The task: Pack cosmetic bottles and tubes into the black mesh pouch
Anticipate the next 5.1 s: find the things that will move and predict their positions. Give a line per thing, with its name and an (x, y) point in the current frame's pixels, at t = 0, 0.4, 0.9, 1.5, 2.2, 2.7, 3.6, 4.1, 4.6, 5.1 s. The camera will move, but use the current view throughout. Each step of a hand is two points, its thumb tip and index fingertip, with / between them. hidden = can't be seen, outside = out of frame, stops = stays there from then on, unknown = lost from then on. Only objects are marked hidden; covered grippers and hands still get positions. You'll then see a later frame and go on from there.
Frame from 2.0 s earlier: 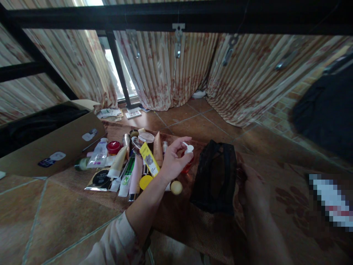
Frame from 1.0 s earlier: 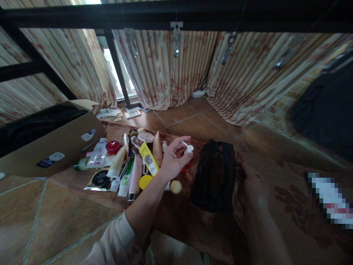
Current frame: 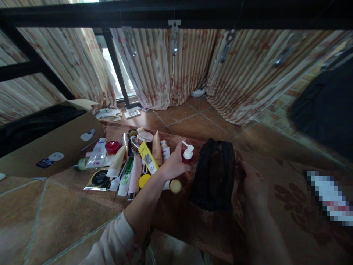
red pump bottle: (186, 160) (187, 159) (190, 158) (189, 151) (185, 146) stops
left hand: (193, 168)/(188, 140) (190, 170)/(194, 160) (194, 168)/(196, 155) (195, 151)/(194, 149) (179, 139)/(192, 148) (180, 139)/(192, 148) (182, 141)/(192, 150) (182, 141)/(193, 149) (179, 140)/(192, 149) (174, 140)/(191, 147)

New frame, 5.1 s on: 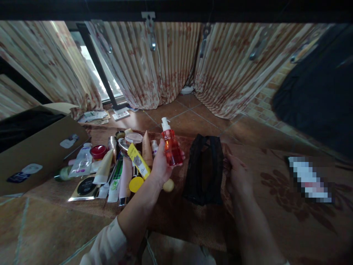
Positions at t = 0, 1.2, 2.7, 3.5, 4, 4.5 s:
left hand: (162, 139)/(180, 145) (170, 143)/(173, 145) (167, 141)/(177, 144) (167, 144)/(176, 144) (173, 146)/(174, 144) (180, 150)/(177, 144)

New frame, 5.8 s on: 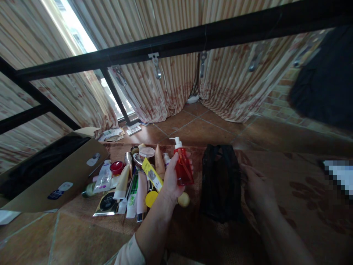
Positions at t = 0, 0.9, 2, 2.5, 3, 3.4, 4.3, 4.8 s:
red pump bottle: (183, 165) (184, 166) (185, 166) (188, 169) (191, 171) (190, 172) (188, 172) (187, 170)
left hand: (178, 153)/(189, 155) (175, 154)/(188, 155) (177, 153)/(186, 154) (180, 154)/(185, 156) (198, 163)/(192, 159) stops

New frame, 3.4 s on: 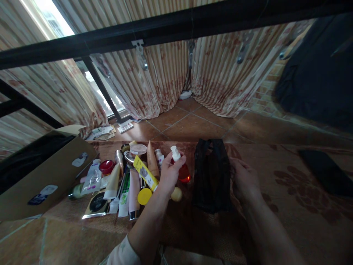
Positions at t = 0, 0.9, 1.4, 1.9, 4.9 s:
red pump bottle: (181, 168) (180, 167) (179, 166) (180, 165) (172, 156)
left hand: (186, 157)/(184, 155) (187, 156)/(182, 154) (187, 159)/(178, 152) (189, 161)/(181, 156) (166, 150)/(180, 149)

